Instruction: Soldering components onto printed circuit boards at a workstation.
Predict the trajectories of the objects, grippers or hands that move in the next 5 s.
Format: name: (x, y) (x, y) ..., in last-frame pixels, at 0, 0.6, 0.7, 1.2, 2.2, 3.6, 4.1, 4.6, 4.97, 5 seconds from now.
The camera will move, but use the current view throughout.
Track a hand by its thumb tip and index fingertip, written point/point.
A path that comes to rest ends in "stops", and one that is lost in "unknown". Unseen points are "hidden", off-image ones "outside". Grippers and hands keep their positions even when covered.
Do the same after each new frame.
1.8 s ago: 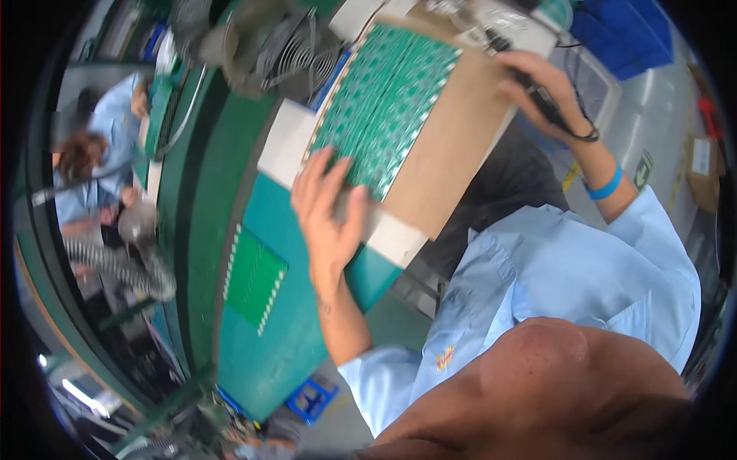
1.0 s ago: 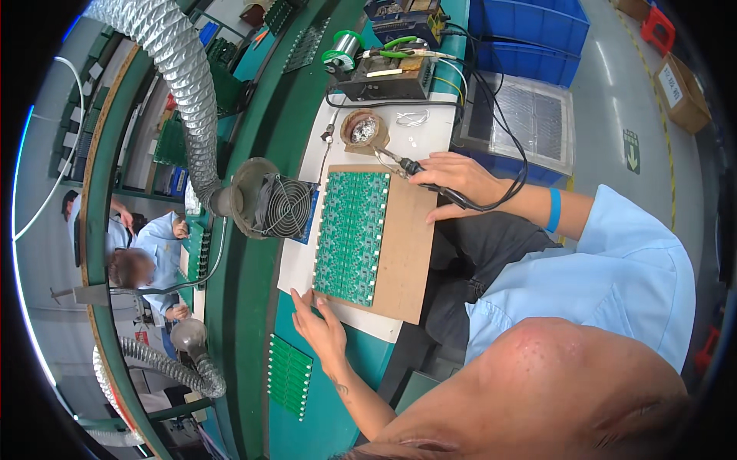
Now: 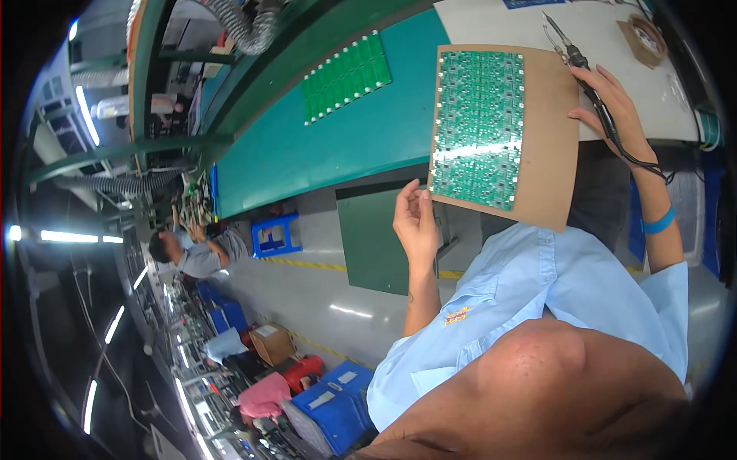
green populated circuit board panel: (478, 129) (500, 145) (498, 146) (513, 129) (533, 110) (558, 82) (544, 56) (540, 45) (548, 45) (550, 43)
brown cardboard sheet: (506, 136) (522, 128) (519, 127) (512, 106) (519, 95) (545, 85) stops
black soldering iron with solder feeder: (587, 83) (626, 58) (639, 70) (644, 133) (620, 149) (627, 119) (618, 89) (620, 83) (652, 127) (654, 130)
left hand: (426, 196)/(416, 181) (495, 232)/(496, 201) (504, 234)/(507, 202) (560, 204)/(567, 193) (438, 151)/(413, 120) (500, 142)/(505, 122) (499, 110)/(501, 92) (494, 99)/(494, 80) (520, 94)/(521, 68) (531, 95)/(533, 67)
right hand: (578, 114)/(575, 72) (611, 81)/(606, 43) (616, 88)/(617, 49) (619, 156)/(633, 114) (599, 179)/(609, 138) (611, 140)/(616, 106) (608, 105)/(608, 68) (606, 76)/(611, 46) (645, 126)/(654, 105) (647, 128)/(655, 108)

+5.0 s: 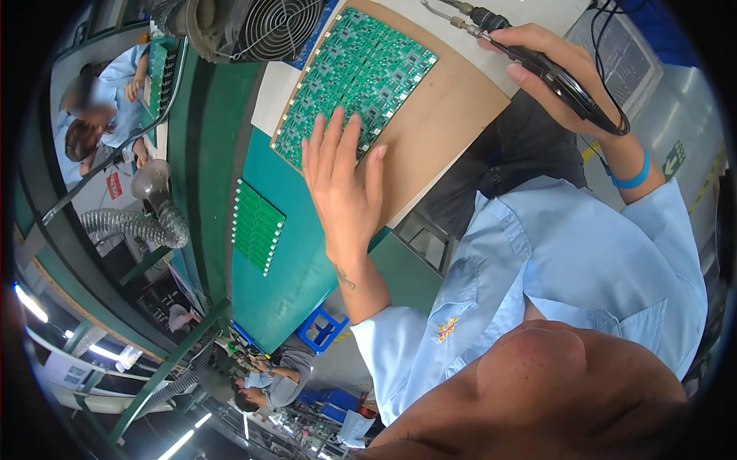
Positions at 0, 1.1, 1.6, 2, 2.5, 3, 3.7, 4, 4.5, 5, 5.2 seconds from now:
black soldering iron with solder feeder: (524, 52) (547, 102) (548, 102) (548, 98) (555, 100) (561, 11) (536, 113) (536, 112) (535, 111) (533, 108) (538, 112)
right hand: (514, 60)/(505, 21) (547, 121)/(516, 90) (549, 120)/(518, 89) (547, 119)/(517, 85) (551, 120)/(522, 87) (519, 9)/outside (530, 134)/(500, 100) stops

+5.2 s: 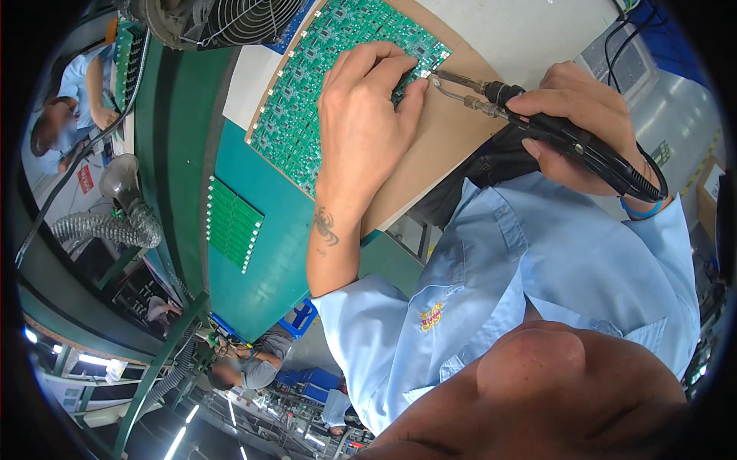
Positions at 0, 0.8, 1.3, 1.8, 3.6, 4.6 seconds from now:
black soldering iron with solder feeder: (547, 125) (608, 33) (532, 137) hidden (525, 135) (537, 100)
left hand: (416, 85)/(410, 65) (414, 87)/(408, 69) (400, 97)/(391, 77) (402, 98)/(395, 79) unknown
right hand: (536, 143)/(511, 107) (549, 31)/outside (526, 153)/(502, 121) unknown

